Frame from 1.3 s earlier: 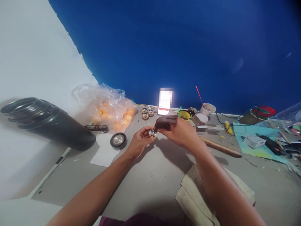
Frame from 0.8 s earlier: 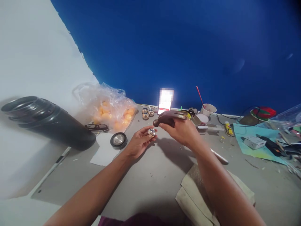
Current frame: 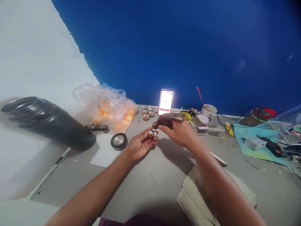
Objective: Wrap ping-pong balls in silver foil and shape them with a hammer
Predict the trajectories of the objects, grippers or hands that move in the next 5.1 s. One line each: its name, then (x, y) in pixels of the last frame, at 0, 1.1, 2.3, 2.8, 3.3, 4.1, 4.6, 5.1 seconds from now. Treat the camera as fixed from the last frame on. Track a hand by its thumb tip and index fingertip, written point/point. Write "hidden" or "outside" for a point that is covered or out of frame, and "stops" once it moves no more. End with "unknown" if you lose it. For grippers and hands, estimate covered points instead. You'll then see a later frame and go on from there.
claw hammer with wooden handle: (167, 119) (166, 123) (169, 107) (169, 111) (163, 118) (158, 121) (163, 118) (163, 125)
foil-wrapped ping-pong ball: (152, 133) (151, 135) (152, 135) (149, 132) (148, 132) (146, 133) (147, 131) (146, 129)
left hand: (150, 133)/(153, 129) (147, 129)/(152, 135) (149, 132)/(152, 131) (147, 130)/(151, 129) (146, 129)/(150, 128) (145, 130)/(146, 129) (145, 128)/(147, 128) (149, 132)/(147, 125)
right hand: (161, 126)/(158, 123) (159, 130)/(156, 128) (161, 118)/(159, 114) (161, 120)/(159, 119) (157, 127)/(154, 126) (153, 129)/(150, 127) (156, 125)/(153, 124) (158, 130)/(157, 127)

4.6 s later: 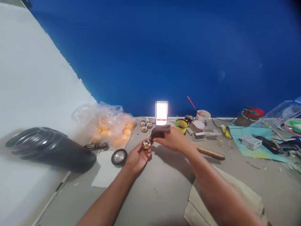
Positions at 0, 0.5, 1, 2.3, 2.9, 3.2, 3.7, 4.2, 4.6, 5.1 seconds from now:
claw hammer with wooden handle: (161, 130) (162, 136) (163, 137) (166, 131) (165, 133) (163, 134) (168, 129) (161, 135) (162, 133) (165, 131)
foil-wrapped ping-pong ball: (146, 144) (145, 143) (146, 144) (148, 145) (150, 146) (152, 147) (152, 146) (150, 149) (153, 150) (153, 147)
left hand: (144, 142)/(147, 141) (148, 146)/(146, 138) (152, 149)/(148, 139) (154, 150)/(151, 143) (154, 150)/(152, 142) (155, 151)/(152, 143) (155, 150)/(154, 141) (157, 153)/(154, 146) (158, 153)/(156, 145) (157, 151)/(154, 145)
right hand: (155, 139)/(152, 138) (157, 142)/(156, 139) (160, 144)/(162, 142) (162, 137)/(165, 136) (162, 137)/(164, 136) (162, 139)/(164, 138) (166, 134)/(169, 135) (161, 141)/(163, 141) (163, 142)/(165, 142) (165, 139)/(167, 139)

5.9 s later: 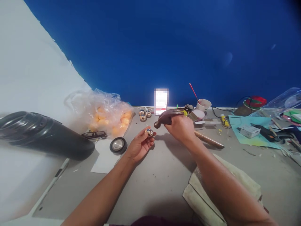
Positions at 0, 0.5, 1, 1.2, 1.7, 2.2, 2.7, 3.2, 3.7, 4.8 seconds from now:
claw hammer with wooden handle: (168, 116) (165, 117) (162, 121) (164, 119) (164, 120) (167, 116) (166, 116) (167, 116) (164, 117) (165, 119)
left hand: (150, 132)/(151, 129) (146, 129)/(149, 130) (149, 132)/(152, 131) (147, 131)/(150, 133) (145, 131)/(151, 132) (146, 131)/(149, 133) (148, 132)/(150, 130) (148, 133)/(149, 129) (148, 133)/(150, 130) (144, 129)/(148, 131)
right hand: (167, 122)/(169, 122) (164, 124)/(167, 124) (162, 128)/(164, 127) (162, 126)/(164, 125) (162, 126)/(165, 125) (165, 122)/(166, 121) (164, 124)/(166, 123) (165, 123)/(167, 123) (164, 125)/(167, 125) (167, 128)/(168, 126)

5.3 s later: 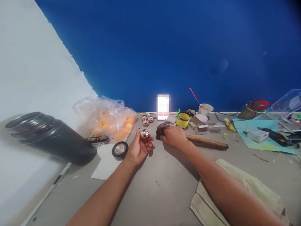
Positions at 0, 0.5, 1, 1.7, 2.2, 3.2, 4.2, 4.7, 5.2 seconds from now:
foil-wrapped ping-pong ball: (145, 134) (149, 136) (151, 139) (152, 142) (152, 140) (155, 141) (152, 141) (151, 142) (151, 139)
left hand: (138, 130)/(148, 136) (147, 134)/(148, 128) (154, 143)/(151, 134) (154, 146)/(150, 127) (154, 145)/(151, 130) (156, 144)/(152, 127) (155, 145)/(152, 130) (152, 145)/(151, 129) (152, 142)/(151, 136)

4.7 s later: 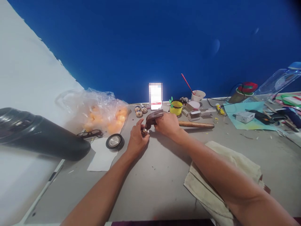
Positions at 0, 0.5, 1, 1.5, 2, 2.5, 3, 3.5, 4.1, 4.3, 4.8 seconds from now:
left hand: (146, 135)/(144, 119) (147, 132)/(145, 126) (148, 135)/(147, 121) (147, 135)/(144, 119) (148, 135)/(145, 119) (150, 135)/(145, 120) (147, 134)/(147, 127) (149, 135)/(146, 129) stops

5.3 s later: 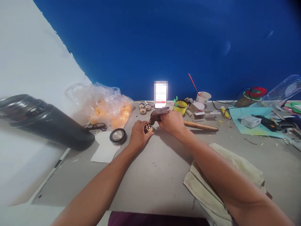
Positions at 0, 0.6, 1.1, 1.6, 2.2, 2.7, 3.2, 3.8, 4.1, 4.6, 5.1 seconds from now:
claw hammer with wooden handle: (159, 113) (158, 113) (158, 115) (160, 112) (158, 114) (156, 116) (159, 113) (161, 116) (164, 115) (164, 117) (162, 118)
left hand: (151, 132)/(149, 125) (152, 132)/(150, 126) (151, 132)/(148, 126) (152, 132)/(148, 126) (148, 131)/(148, 125) (148, 130)/(149, 125) (147, 128)/(147, 125) (147, 127)/(150, 125) (151, 129)/(151, 126) (149, 128)/(151, 125) (152, 130)/(152, 127)
right hand: (161, 120)/(160, 117) (161, 120)/(161, 119) (161, 120)/(161, 120) (161, 120)/(161, 119) (159, 121)/(160, 121) (159, 122)/(158, 123) (159, 119)/(156, 119) (162, 121)/(160, 121) (163, 119)/(165, 119) (164, 122)/(167, 122) (160, 123)/(160, 121)

